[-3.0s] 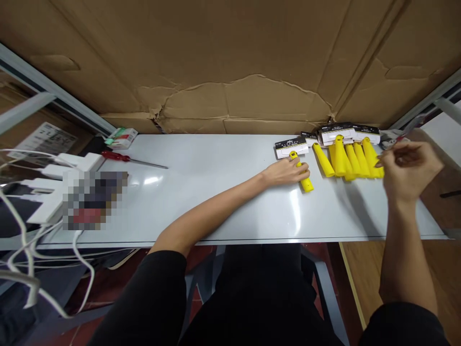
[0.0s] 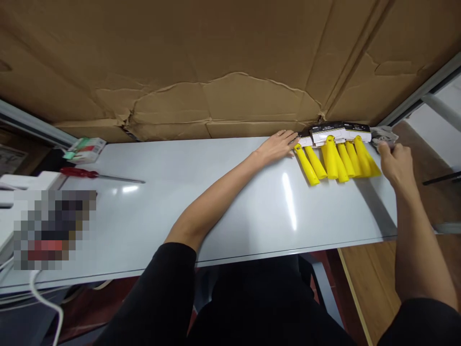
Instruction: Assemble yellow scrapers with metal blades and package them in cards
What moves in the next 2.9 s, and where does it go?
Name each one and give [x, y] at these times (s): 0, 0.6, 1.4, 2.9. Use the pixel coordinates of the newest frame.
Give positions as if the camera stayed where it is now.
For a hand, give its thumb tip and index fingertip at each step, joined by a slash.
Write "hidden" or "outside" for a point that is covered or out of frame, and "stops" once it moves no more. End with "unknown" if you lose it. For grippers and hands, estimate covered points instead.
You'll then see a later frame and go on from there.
yellow scraper in black-and-white card: [304, 159] [269, 162] [213, 159] [220, 159]
bunch of carded yellow scrapers: [341, 153] [303, 161] [252, 162] [261, 163]
yellow scraper in black-and-white card: hidden [327, 153] [278, 159] [278, 159]
slim metal utility knife: [379, 143] [359, 140] [334, 136] [354, 141]
left hand: [291, 154]/[299, 141] [287, 178]/[285, 162] [227, 172]/[226, 160] [230, 168]/[231, 162]
right hand: [381, 147]/[382, 154] [308, 163]/[325, 158] [331, 145]/[335, 142] [366, 148]/[364, 142]

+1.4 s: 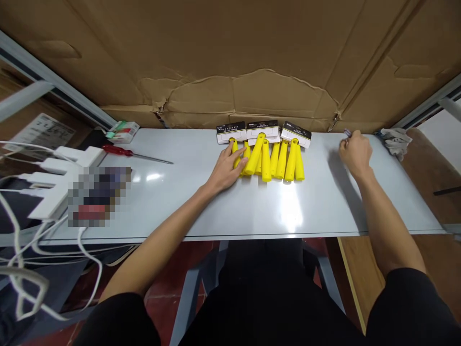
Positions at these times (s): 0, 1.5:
slim metal utility knife: [348, 135] [367, 142]
right hand: [345, 143]/[349, 140] [379, 149]/[377, 143]

